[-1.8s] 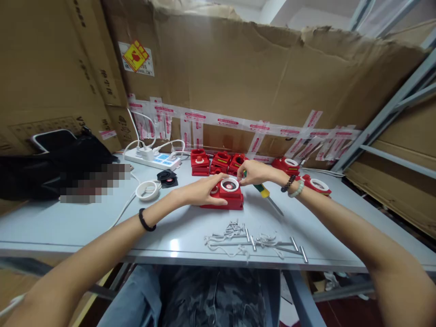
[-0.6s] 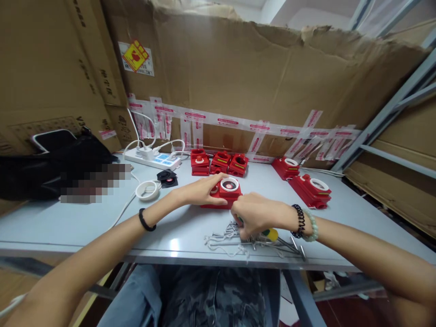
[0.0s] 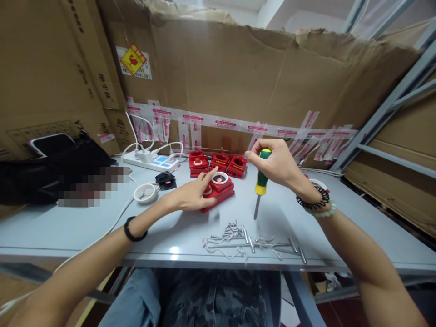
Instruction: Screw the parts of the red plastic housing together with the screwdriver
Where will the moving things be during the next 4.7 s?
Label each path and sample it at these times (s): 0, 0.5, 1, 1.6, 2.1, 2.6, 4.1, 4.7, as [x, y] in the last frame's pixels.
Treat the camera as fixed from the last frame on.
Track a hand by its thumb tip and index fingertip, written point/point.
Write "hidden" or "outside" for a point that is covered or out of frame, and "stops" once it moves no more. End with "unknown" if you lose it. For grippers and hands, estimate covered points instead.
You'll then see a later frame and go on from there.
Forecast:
green and yellow screwdriver: [261, 183] [256, 179] [248, 174] [247, 174] [244, 174] [237, 175] [243, 172] [243, 171]
red plastic housing cover: [217, 186] [224, 188] stops
red plastic housing base: [219, 198] [225, 204] stops
left hand: [215, 200]/[218, 169] [228, 202]/[223, 178] [225, 204]/[231, 173] stops
right hand: [248, 153]/[255, 160] [249, 150]/[257, 160] [245, 148]/[250, 158] [246, 148]/[252, 159] [235, 151]/[246, 156] [236, 172]/[230, 164] [241, 166]/[238, 156] [240, 161]/[242, 154]

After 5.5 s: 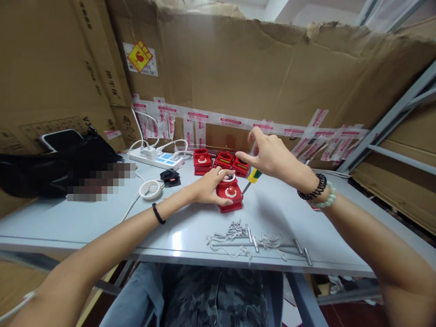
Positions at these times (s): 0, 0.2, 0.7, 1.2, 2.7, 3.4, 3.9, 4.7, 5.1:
green and yellow screwdriver: [253, 175] [253, 175] [248, 168] [250, 169] [259, 159] [248, 187] [246, 214] [248, 170] [249, 172]
red plastic housing base: [231, 205] [231, 205] [231, 205] [231, 206] [231, 205] [230, 205] [231, 203] [222, 203] [222, 203]
white plastic ring: [229, 177] [229, 177] [229, 177] [229, 178] [229, 177] [228, 177] [227, 178] [218, 183] [218, 183]
right hand: [241, 155]/[248, 145] [242, 154]/[250, 146] [240, 151]/[249, 147] [245, 152]/[253, 154] [255, 152]/[255, 134] [242, 190]/[248, 194] [242, 223]/[247, 222] [250, 141]/[250, 153] [250, 145]/[252, 156]

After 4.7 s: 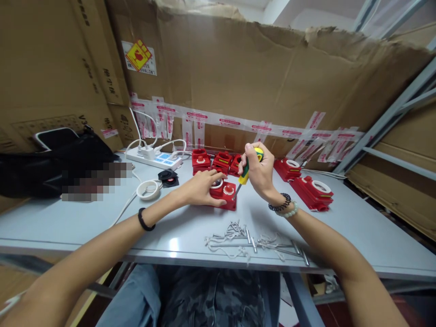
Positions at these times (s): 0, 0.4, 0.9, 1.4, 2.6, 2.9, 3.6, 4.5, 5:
right hand: [249, 143]/[249, 154] [250, 147]/[252, 157] [246, 152]/[253, 156] [252, 148]/[258, 152] [243, 164]/[248, 160] [246, 169]/[242, 163] [242, 163]/[241, 160] [246, 164]/[245, 151] [248, 166]/[244, 149]

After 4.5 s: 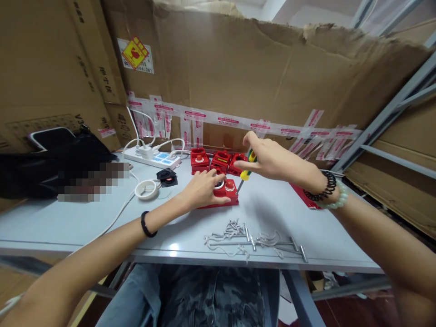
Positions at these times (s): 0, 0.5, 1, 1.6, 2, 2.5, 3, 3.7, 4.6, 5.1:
green and yellow screwdriver: [247, 170] [249, 171] [249, 171] [250, 172] [254, 173] [259, 206] [251, 209] [251, 209] [256, 196] [249, 184]
right hand: [244, 162]/[244, 149] [247, 165]/[243, 148] [246, 163]/[245, 146] [245, 172]/[242, 156] [249, 163]/[249, 158] [235, 191]/[245, 195] [237, 191]/[243, 194] [239, 194]/[245, 195] [250, 194]/[251, 184] [235, 188]/[246, 190]

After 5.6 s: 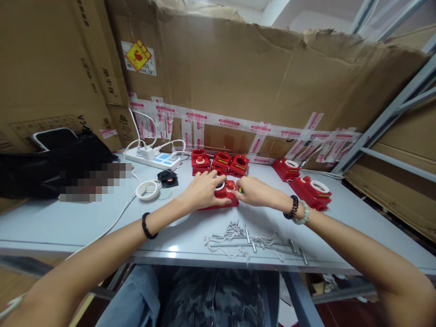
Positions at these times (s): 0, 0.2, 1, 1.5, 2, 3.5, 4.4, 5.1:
green and yellow screwdriver: [242, 191] [241, 191] [243, 216] [271, 187] [280, 188] [280, 191] [269, 186] [281, 206]
red plastic housing cover: [225, 190] [225, 190] [225, 189] [221, 169] [246, 162] [250, 167] [243, 169] [256, 187]
white plastic ring: [219, 185] [219, 185] [219, 185] [210, 167] [235, 156] [239, 163] [228, 167] [243, 177]
black plastic insert with red spot: hidden hidden hidden [215, 192] [215, 192] [168, 172] [170, 175] [170, 175]
left hand: [229, 200]/[225, 183] [229, 200]/[224, 183] [229, 199]/[224, 182] [227, 179]/[224, 160] [232, 176]/[231, 149] [174, 174]/[175, 171] [234, 174]/[233, 153] [242, 195]/[253, 170]
right hand: [236, 192]/[241, 197] [239, 195]/[242, 198] [240, 227]/[237, 225] [246, 165]/[245, 171] [263, 156]/[263, 167] [261, 162]/[266, 173] [248, 180]/[252, 183] [261, 177]/[253, 190]

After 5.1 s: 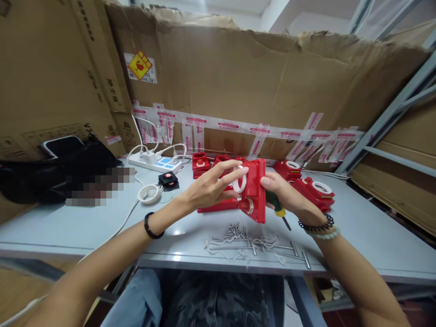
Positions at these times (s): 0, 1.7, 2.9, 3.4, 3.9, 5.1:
green and yellow screwdriver: [278, 208] [260, 189] [261, 188] [257, 191] [259, 190] [261, 189]
red plastic housing cover: [252, 189] [239, 182] [245, 185] [236, 186] [239, 185] [241, 183]
white plastic ring: [239, 179] hidden [233, 183] [227, 185] [229, 183] [159, 194]
right hand: [257, 179]/[250, 192] [244, 189]/[243, 171] [239, 196]/[246, 168] [240, 193]/[240, 173] [240, 194]/[242, 172] [241, 192]/[243, 169]

